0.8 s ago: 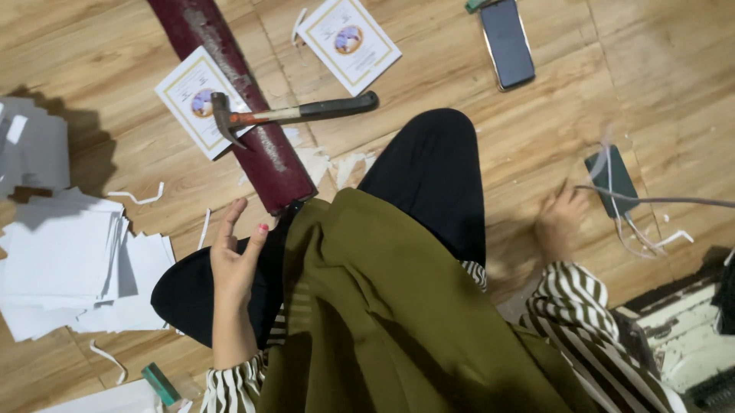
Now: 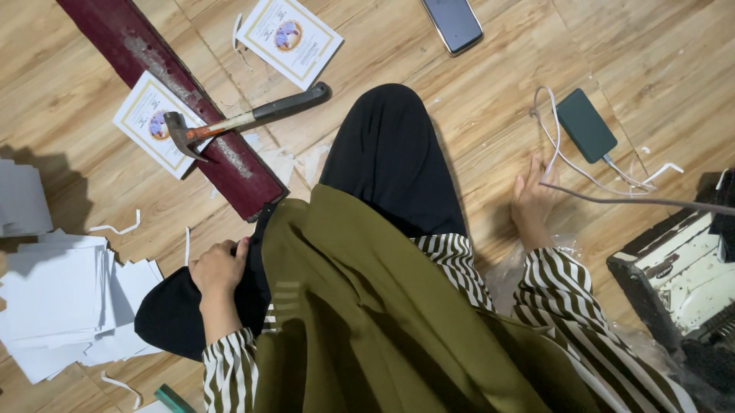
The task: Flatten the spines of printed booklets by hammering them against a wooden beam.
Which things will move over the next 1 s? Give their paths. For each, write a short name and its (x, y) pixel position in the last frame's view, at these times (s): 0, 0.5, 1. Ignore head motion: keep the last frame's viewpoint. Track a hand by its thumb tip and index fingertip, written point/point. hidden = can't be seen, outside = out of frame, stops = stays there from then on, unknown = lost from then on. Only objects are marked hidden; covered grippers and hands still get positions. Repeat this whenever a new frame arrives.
right hand: (517, 174)/(534, 154) (518, 175)/(534, 156) (545, 137)/(595, 141)

